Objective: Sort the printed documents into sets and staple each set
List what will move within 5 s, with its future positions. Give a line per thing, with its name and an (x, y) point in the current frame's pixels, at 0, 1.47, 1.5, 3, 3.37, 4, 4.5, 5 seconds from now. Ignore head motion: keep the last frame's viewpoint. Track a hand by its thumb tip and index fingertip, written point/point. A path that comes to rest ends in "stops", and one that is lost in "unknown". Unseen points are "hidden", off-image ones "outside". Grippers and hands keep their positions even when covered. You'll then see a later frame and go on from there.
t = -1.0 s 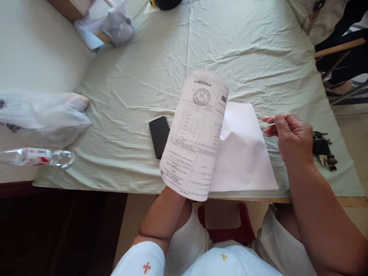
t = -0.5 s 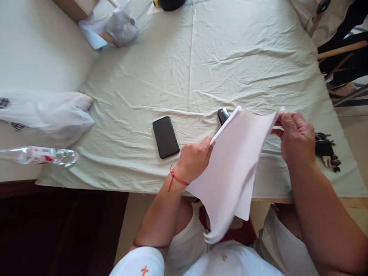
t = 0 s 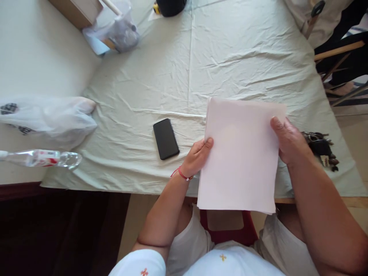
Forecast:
stack of printed paper sheets: (240, 156) (248, 176) (248, 176) (258, 180) (262, 181) (266, 184) (268, 185) (272, 183)
left hand: (214, 137)/(221, 144) (217, 140)/(218, 131) (216, 139)/(218, 130) (215, 135)/(215, 139) (223, 137)/(220, 142) (229, 142)/(224, 145) (222, 141)/(221, 144) (223, 139)/(223, 134)
right hand: (271, 116)/(265, 117) (254, 136)/(255, 138) (254, 136)/(255, 138) (258, 139)/(262, 146) (264, 143)/(268, 150) (269, 141)/(269, 145) (268, 143)/(269, 143) (275, 139)/(275, 141)

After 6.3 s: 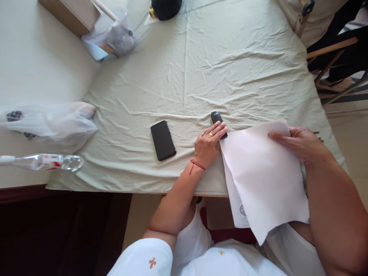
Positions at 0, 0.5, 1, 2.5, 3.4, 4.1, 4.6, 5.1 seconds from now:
stack of printed paper sheets: (265, 178) (254, 183) (243, 154) (235, 129) (237, 136) (241, 134) stops
left hand: (212, 141)/(228, 127) (211, 128)/(214, 119) (216, 135)/(221, 134) (208, 127)/(209, 132) (208, 127)/(211, 136) (214, 130)/(209, 143) (212, 129)/(214, 138) (217, 138)/(208, 147)
right hand: (269, 134)/(269, 138) (260, 142)/(260, 146) (265, 117)/(266, 119) (257, 118)/(262, 122) (257, 124)/(257, 124) (262, 121)/(266, 123) (264, 118)/(265, 122) (266, 119)/(265, 121)

